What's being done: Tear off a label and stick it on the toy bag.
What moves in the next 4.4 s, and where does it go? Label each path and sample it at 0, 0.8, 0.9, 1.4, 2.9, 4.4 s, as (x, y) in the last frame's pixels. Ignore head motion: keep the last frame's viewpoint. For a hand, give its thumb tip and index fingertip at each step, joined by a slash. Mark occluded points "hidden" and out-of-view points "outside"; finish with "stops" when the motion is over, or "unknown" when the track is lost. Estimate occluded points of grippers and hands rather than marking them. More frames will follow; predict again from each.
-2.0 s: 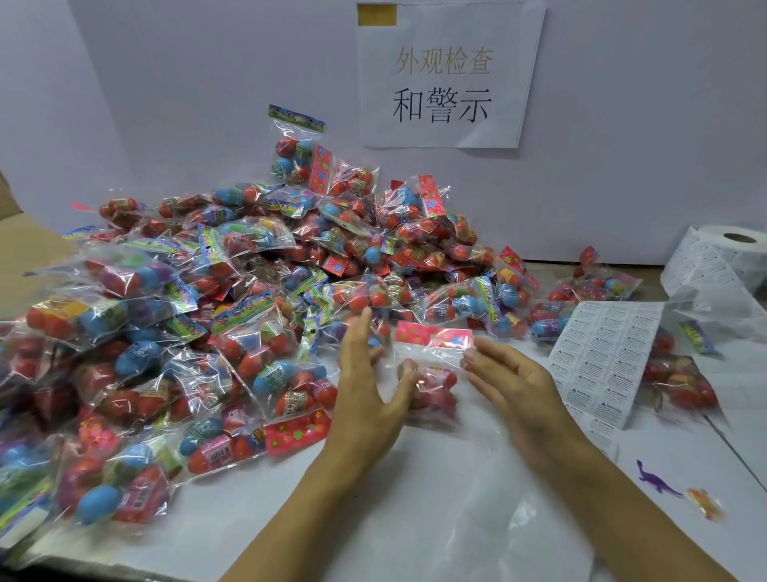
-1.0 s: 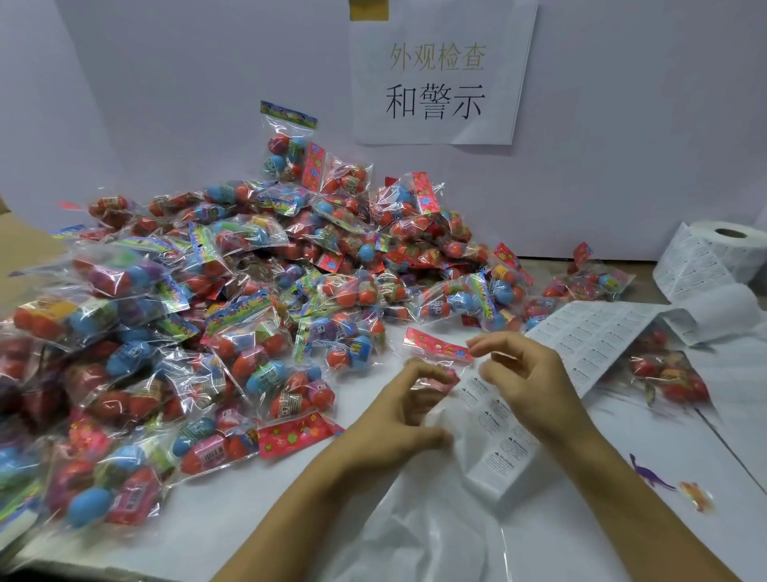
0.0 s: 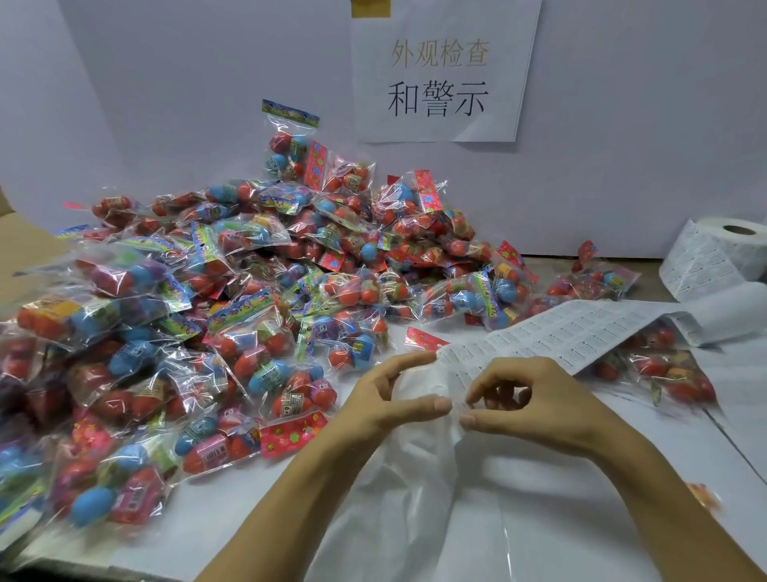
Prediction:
bag of toy eggs with red header: (424, 344) (424, 344) (424, 344) (424, 344) (430, 371) (423, 352)
long white strip of labels: (515, 352) (530, 356) (530, 356) (512, 379) (573, 364) (573, 364)
small white printed label: hidden (467, 421) (468, 417) (511, 375) (495, 291) (488, 315)
left hand: (446, 413)/(440, 354) (454, 421)/(458, 377) (455, 420)/(458, 377) (468, 424)/(461, 388) (417, 365)/(412, 353) (432, 377)/(419, 355)
right hand: (459, 421)/(470, 406) (455, 419)/(462, 430) (459, 418)/(471, 436) (510, 363)/(520, 380) (465, 350)/(484, 298) (486, 339)/(503, 314)

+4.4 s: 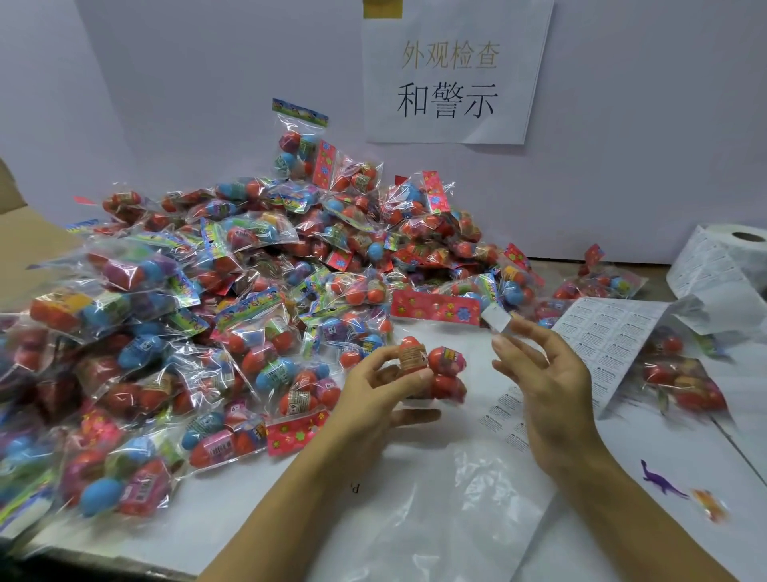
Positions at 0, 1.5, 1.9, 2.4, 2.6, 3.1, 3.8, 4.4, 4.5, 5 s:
bag of toy eggs with red header: (431, 352) (420, 342) stops
small white printed label: (495, 317) (444, 374) (441, 370) (443, 373) (445, 374) (440, 370) (440, 370) (438, 372) stops
left hand: (438, 377)/(425, 355) (437, 379)/(418, 344) (432, 376)/(412, 341) (439, 378)/(418, 340) (441, 379)/(418, 339) (432, 376)/(414, 339) (435, 380)/(415, 340) (446, 384)/(420, 339) (444, 382)/(417, 339) (424, 370)/(414, 345)
right hand: (493, 341)/(510, 317) (464, 371)/(457, 369) (474, 361)/(471, 363) (457, 364)/(453, 360) (457, 363)/(453, 365) (445, 369)/(450, 366) (451, 374)/(450, 369) (446, 378)/(451, 372) (444, 380)/(451, 374) (455, 369)/(451, 376)

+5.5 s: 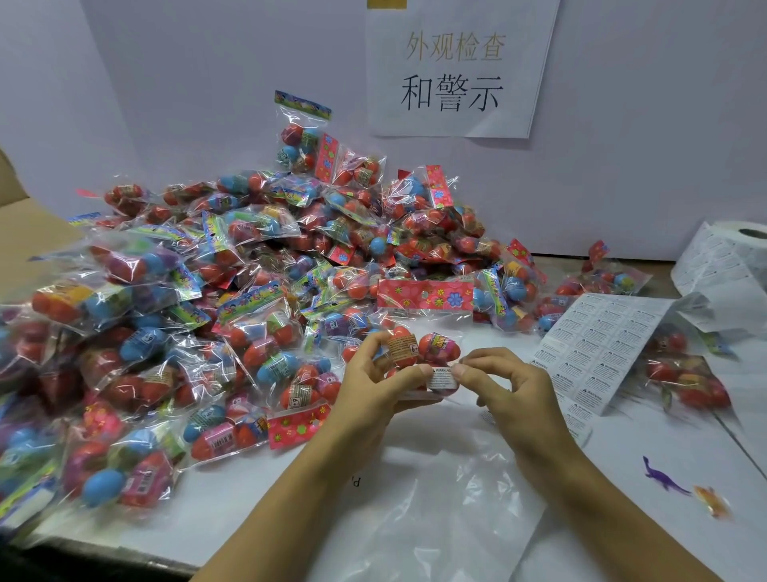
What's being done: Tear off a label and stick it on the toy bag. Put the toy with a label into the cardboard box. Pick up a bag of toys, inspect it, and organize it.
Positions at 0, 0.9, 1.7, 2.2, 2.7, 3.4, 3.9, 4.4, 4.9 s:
bag of toy eggs with red header: (423, 340) (432, 339) (523, 404) hidden hidden hidden hidden hidden hidden
small white printed label: (442, 378) (448, 374) (546, 443) hidden hidden hidden hidden hidden hidden
bag of toy eggs with blue-green header: (343, 332) (343, 332) (343, 332) (343, 332) (343, 332) (343, 332) (360, 335) (449, 367) (436, 383)
left hand: (432, 368)/(414, 340) (419, 368)/(427, 342) (502, 451)/(494, 425) unknown
right hand: (450, 366)/(452, 369) (454, 359)/(455, 348) (546, 427)/(547, 415) unknown

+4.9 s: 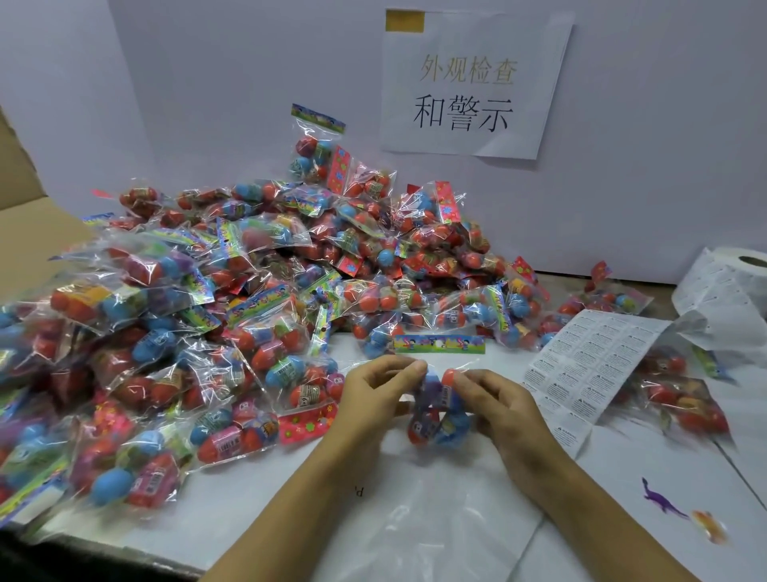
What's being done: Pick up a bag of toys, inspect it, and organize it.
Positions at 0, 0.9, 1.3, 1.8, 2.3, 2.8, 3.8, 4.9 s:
bag of toy eggs with blue-green header: (439, 396) (447, 416) (446, 412) (444, 407) (432, 382) (455, 363) (442, 360) (449, 374)
left hand: (425, 362)/(431, 371) (443, 380)/(441, 395) (420, 358)/(442, 383) (414, 348)/(438, 372) (400, 341)/(423, 355) (415, 359)/(419, 349) (425, 368)/(423, 360) (434, 373)/(432, 361)
right hand: (447, 382)/(441, 379) (453, 378)/(440, 387) (458, 376)/(443, 384) (474, 359)/(450, 375) (460, 379)/(466, 374) (464, 390)/(457, 370) (463, 378)/(480, 356) (452, 389)/(448, 366)

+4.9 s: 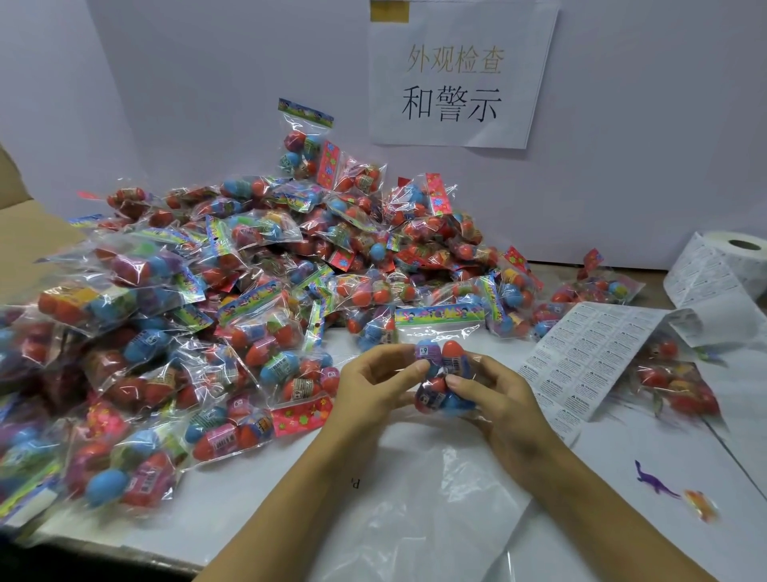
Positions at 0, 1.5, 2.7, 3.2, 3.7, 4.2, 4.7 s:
bag of toy eggs with blue-green header: (442, 365) (437, 426) (439, 411) (431, 416) (435, 411) (447, 419) (453, 388)
left hand: (427, 364)/(425, 352) (432, 379)/(433, 380) (409, 352)/(435, 359) (426, 370)/(432, 365) (405, 350)/(431, 357) (430, 378)/(433, 371) (436, 373)/(436, 373)
right hand: (446, 379)/(441, 356) (453, 367)/(440, 384) (469, 362)/(449, 368) (456, 381)/(450, 378) (466, 370)/(451, 371) (461, 362)/(447, 371) (459, 379)/(467, 350)

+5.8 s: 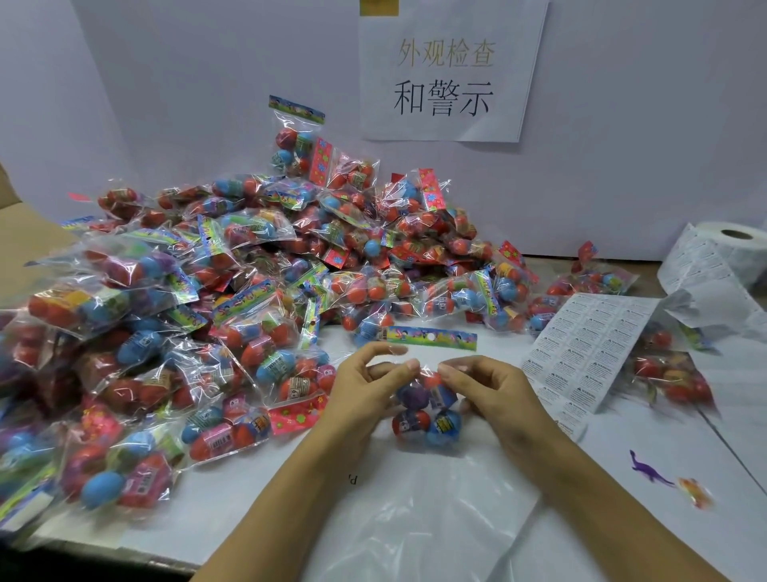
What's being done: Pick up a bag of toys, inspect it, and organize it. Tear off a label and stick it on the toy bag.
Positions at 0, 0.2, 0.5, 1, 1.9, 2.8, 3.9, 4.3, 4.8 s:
long white strip of labels: (575, 362) (575, 362) (575, 362) (563, 368) (563, 351) (564, 360) (567, 359) (573, 356) (581, 359)
bag of toy eggs with blue-green header: (427, 397) (420, 365) stops
small white printed label: hidden hidden hidden hidden hidden hidden (471, 413) (477, 398) (471, 375)
left hand: (421, 363)/(411, 354) (410, 342)/(377, 314) (445, 369)/(414, 310) (484, 442)/(466, 415) (465, 403)/(478, 410) (467, 407)/(484, 411) (463, 410)/(482, 419) (462, 406)/(472, 413) (452, 382)/(461, 394)
right hand: (442, 368)/(434, 365) (468, 342)/(458, 350) (523, 315)/(491, 333) (494, 395)/(457, 369) (476, 388)/(479, 386) (468, 404)/(467, 409) (464, 408)/(467, 416) (475, 395)/(481, 407) (478, 369)/(478, 380)

